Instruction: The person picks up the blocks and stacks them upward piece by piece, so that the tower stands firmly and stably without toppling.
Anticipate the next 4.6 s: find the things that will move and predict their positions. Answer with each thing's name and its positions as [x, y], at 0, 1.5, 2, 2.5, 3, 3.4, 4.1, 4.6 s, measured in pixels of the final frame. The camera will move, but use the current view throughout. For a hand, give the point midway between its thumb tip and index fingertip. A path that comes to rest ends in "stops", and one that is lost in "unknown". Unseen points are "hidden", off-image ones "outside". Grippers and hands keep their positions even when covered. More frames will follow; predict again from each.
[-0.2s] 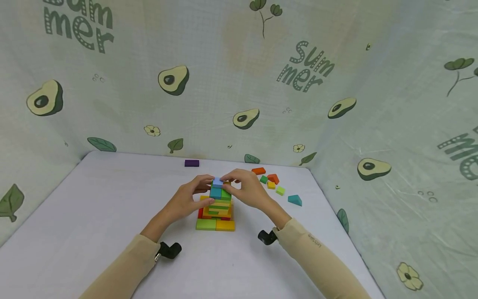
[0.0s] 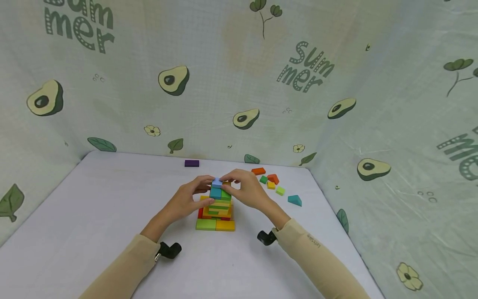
lime green square block: [280, 190] [281, 190] [280, 191] [271, 182] [240, 182] [230, 183] stops
right hand: [221, 185] [281, 191] [282, 192] [272, 184] [239, 185] [229, 186] [226, 186] [231, 184]

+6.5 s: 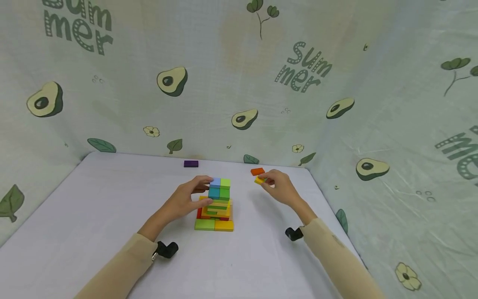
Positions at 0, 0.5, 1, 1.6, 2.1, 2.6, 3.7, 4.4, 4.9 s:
yellow square block: [259, 180] [230, 187] [217, 192] stops
dark green square block: [263, 179] [263, 179] [263, 179] [263, 179] [263, 179] hidden [261, 185] [254, 190] [244, 185]
right hand: [262, 183] [231, 191] [219, 198] [218, 196] [217, 196] [236, 186] [263, 190] [257, 192] [248, 190]

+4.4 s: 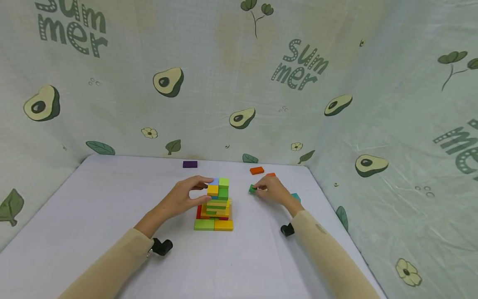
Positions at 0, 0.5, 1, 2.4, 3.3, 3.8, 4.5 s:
dark green square block: [253, 189] [242, 184] [226, 191] stops
orange rectangular block: [257, 170] [257, 170] [257, 170] [257, 170] [257, 170] [253, 172] [253, 182]
right hand: [256, 192] [246, 189] [230, 195] [226, 196] [254, 177] [255, 178] [257, 185]

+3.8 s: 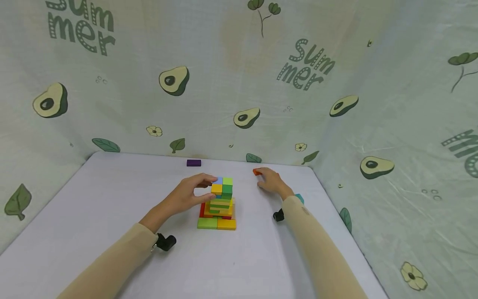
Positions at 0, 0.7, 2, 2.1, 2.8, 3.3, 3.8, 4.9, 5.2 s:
orange rectangular block: [258, 172] [257, 182] [225, 178] stops
left hand: [216, 190] [216, 191] [216, 187] [216, 187] [216, 189] [216, 189] [215, 187] [190, 165] [190, 166]
right hand: [259, 177] [260, 185] [230, 182] [229, 183] [228, 182] [226, 189] stops

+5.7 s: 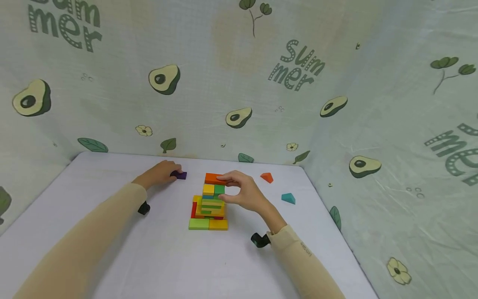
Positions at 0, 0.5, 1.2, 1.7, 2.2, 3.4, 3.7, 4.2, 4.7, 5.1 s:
purple rectangular block: [179, 174] [183, 177] [197, 179] [208, 186] [212, 187] stops
left hand: [177, 178] [181, 180] [196, 183] [206, 190] [209, 191] [211, 186] stops
right hand: [218, 190] [218, 190] [218, 190] [218, 190] [218, 190] [218, 191] [218, 190] [234, 184] [266, 176] [268, 178]

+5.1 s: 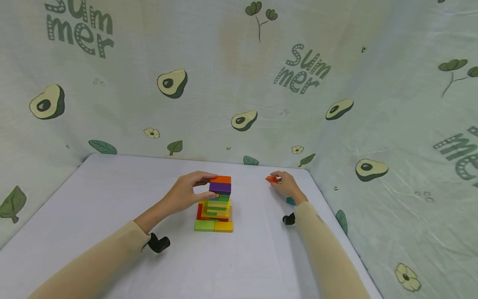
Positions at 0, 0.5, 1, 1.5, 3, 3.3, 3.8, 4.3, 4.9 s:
orange triangular block: [272, 179] [269, 183] [262, 177] [237, 174] [220, 176] stops
teal triangular block: [291, 201] [291, 201] [291, 201] [291, 201] [291, 201] [291, 201] [291, 201] [292, 201] [263, 185]
right hand: [273, 181] [273, 186] [264, 179] [238, 177] [221, 178] [243, 176] [293, 198] [298, 203] [268, 188]

